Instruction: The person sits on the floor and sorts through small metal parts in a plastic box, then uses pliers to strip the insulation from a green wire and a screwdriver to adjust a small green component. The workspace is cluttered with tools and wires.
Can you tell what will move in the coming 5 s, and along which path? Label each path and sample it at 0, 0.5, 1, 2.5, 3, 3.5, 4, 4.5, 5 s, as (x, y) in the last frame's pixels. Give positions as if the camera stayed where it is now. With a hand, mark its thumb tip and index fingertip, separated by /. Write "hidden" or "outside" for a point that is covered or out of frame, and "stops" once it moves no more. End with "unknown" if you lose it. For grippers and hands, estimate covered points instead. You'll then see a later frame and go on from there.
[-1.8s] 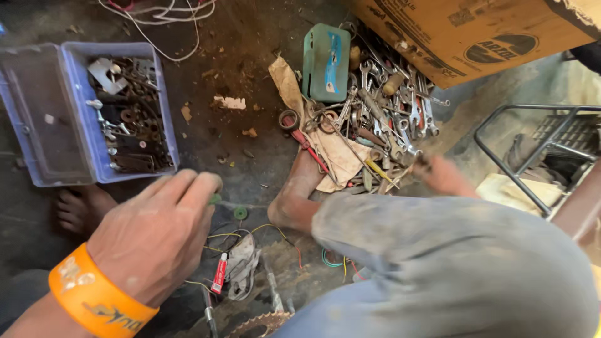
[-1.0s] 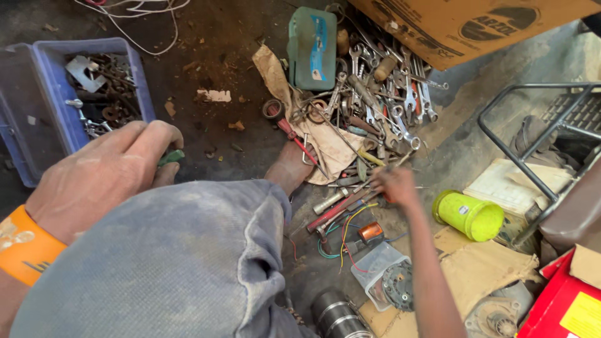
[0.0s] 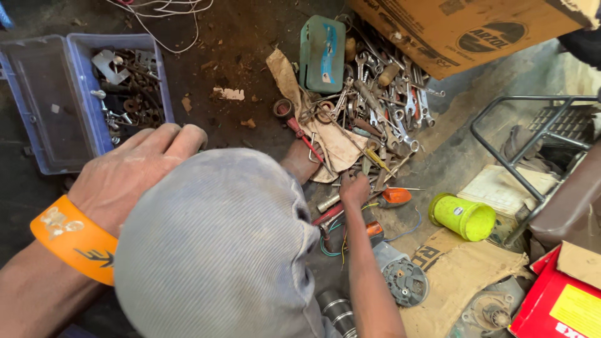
red-handled pliers: (364, 169) (382, 177) (397, 159) (262, 109) (255, 139) (264, 154) (251, 153) (249, 156) (257, 155)
small green plastic component: hidden hidden hidden (208, 118) (219, 158) (234, 163) (191, 140) (199, 131) (192, 126)
left hand: (204, 174)/(200, 141) (196, 185)/(194, 148) (186, 182)/(191, 146) (219, 121)/(207, 123) (231, 157)/(222, 160) (244, 164)/(235, 165) (196, 149)/(197, 134) (202, 141)/(201, 135) (195, 136)/(207, 140)
right hand: (342, 167)/(350, 177) (372, 172)/(376, 184) (392, 159)/(391, 164) (286, 159)/(302, 155) (263, 169)/(254, 173) (257, 179)/(235, 167) (266, 190)/(280, 179) (259, 192)/(269, 171) (261, 189)/(273, 175)

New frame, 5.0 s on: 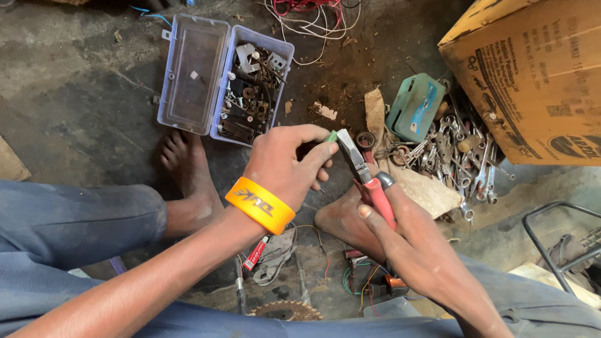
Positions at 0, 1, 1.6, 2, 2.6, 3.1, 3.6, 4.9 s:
red-handled pliers: (367, 178) (375, 182) (396, 171) (387, 184) (383, 186) (390, 181) (416, 174) (394, 200)
small green plastic component: (332, 137) (337, 139) (357, 123) (356, 144) (354, 148) (362, 143) (360, 136) (351, 145)
left hand: (333, 146)/(335, 152) (328, 134)/(313, 161) (355, 137)/(365, 137) (354, 155)/(356, 155) (358, 156)/(362, 155) (359, 145)/(364, 163) (354, 145)/(360, 145) (348, 135)/(345, 132)
right hand: (364, 209)/(372, 201) (383, 204)/(375, 155) (388, 204)/(381, 185) (380, 210)/(380, 154) (373, 212)/(377, 150) (379, 213)/(382, 161) (402, 205)/(413, 150) (393, 231)/(390, 199)

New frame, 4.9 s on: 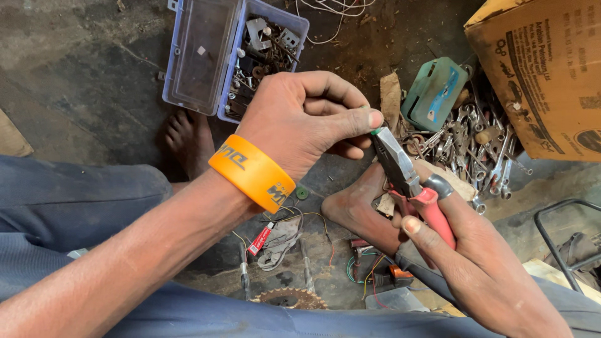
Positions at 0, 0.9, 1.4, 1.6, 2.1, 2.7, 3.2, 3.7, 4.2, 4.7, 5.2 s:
red-handled pliers: (413, 191) (416, 189) (419, 190) (421, 191) (416, 197) (400, 198) (416, 218) (407, 223) (425, 202) (432, 200) (432, 202)
small green plastic component: (376, 130) (371, 126) (375, 128) (376, 128) (368, 111) (356, 121) (367, 122) (359, 132) (362, 112) (364, 116) (367, 120)
left hand: (374, 118)/(369, 115) (369, 112)/(364, 112) (378, 113)/(372, 114) (379, 113)/(373, 111) (375, 118)/(368, 114) (365, 131)/(363, 123) (379, 136)/(378, 132) (371, 142)/(365, 143) (378, 120)/(376, 129) (382, 123)/(371, 130) (389, 129)/(375, 134)
right hand: (411, 224)/(408, 190) (417, 227)/(413, 184) (420, 229)/(423, 202) (421, 229)/(423, 206) (413, 228)/(409, 199) (397, 226)/(393, 204) (414, 245)/(406, 222) (405, 252)/(400, 227) (420, 234)/(416, 168) (432, 227)/(430, 159) (430, 228)/(430, 161)

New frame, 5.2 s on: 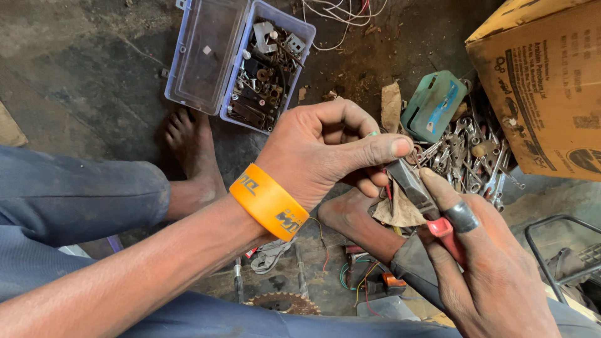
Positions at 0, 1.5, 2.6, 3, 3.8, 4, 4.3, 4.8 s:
red-handled pliers: (431, 216) (426, 229) (417, 235) (420, 226) (422, 226) (422, 228) (419, 229) (404, 229)
small green plastic component: (374, 134) (390, 165) (388, 166) (392, 156) (397, 159) (400, 161) (381, 159) (356, 156)
left hand: (396, 144)/(381, 147) (399, 135)/(373, 164) (394, 136)/(371, 174) (397, 122)/(386, 163) (402, 131)/(379, 164) (402, 134)/(379, 167) (403, 141)/(381, 169) (388, 156)/(369, 170)
right hand: (428, 241)/(431, 176) (415, 252)/(412, 199) (403, 258)/(393, 216) (403, 252)/(398, 199) (403, 248)/(402, 198) (403, 249)/(405, 202) (399, 249)/(398, 203) (387, 246)/(397, 207)

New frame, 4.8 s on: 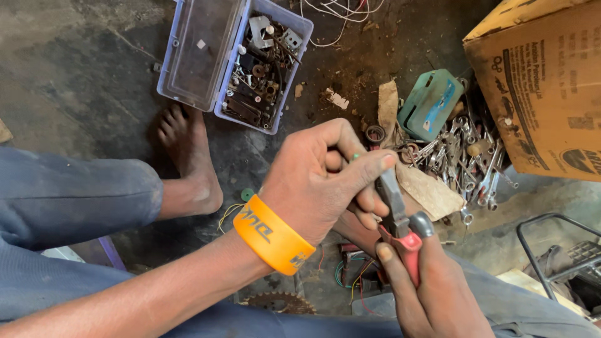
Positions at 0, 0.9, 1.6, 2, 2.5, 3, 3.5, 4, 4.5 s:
red-handled pliers: (402, 230) (416, 227) (443, 226) (445, 228) (445, 229) (446, 230) (447, 235) (455, 237) (440, 243)
small green plastic component: (356, 157) (384, 170) (404, 176) (405, 179) (405, 181) (406, 182) (408, 183) (411, 176) (412, 184)
left hand: (388, 158)/(368, 171) (362, 186)/(360, 175) (403, 191)/(403, 174) (407, 195)/(403, 181) (405, 197)/(396, 183) (404, 197)/(393, 186) (405, 197)/(394, 184) (407, 191)/(405, 169) (402, 195)/(404, 183)
right hand: (384, 246)/(395, 207) (404, 252)/(416, 185) (428, 247)/(438, 182) (428, 248)/(436, 182) (429, 248)/(436, 181) (426, 249)/(432, 182) (425, 255)/(431, 182) (439, 258)/(450, 185) (429, 266)/(432, 207)

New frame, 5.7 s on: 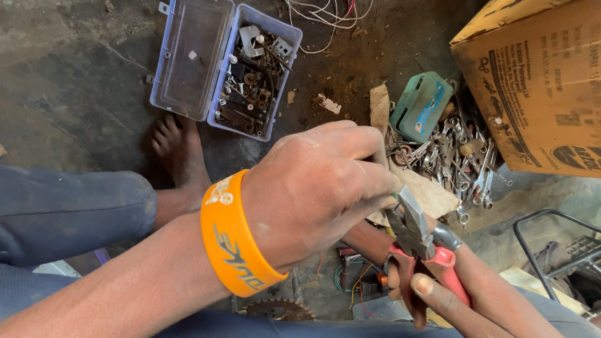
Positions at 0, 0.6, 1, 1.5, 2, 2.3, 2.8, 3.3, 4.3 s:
red-handled pliers: (424, 252) (416, 260) (424, 258) (434, 251) (438, 250) (433, 249) (431, 248) (395, 229) (422, 227)
small green plastic component: (394, 195) (396, 196) (397, 196) (399, 196) (400, 199) (392, 198) (399, 204) (359, 172) (369, 174)
left hand: (388, 209)/(390, 195) (378, 240)/(362, 210) (372, 211)/(374, 200) (379, 205)/(403, 188) (383, 207)/(399, 191) (379, 209)/(397, 190) (383, 211)/(403, 193) (353, 184)/(364, 175) (365, 188)/(384, 168)
right hand: (416, 282)/(402, 261) (407, 290)/(398, 269) (412, 287)/(406, 256) (420, 276)/(418, 211) (425, 270)/(422, 198) (417, 272)/(415, 202) (412, 266)/(412, 198) (386, 257)/(393, 219) (410, 256)/(412, 202)

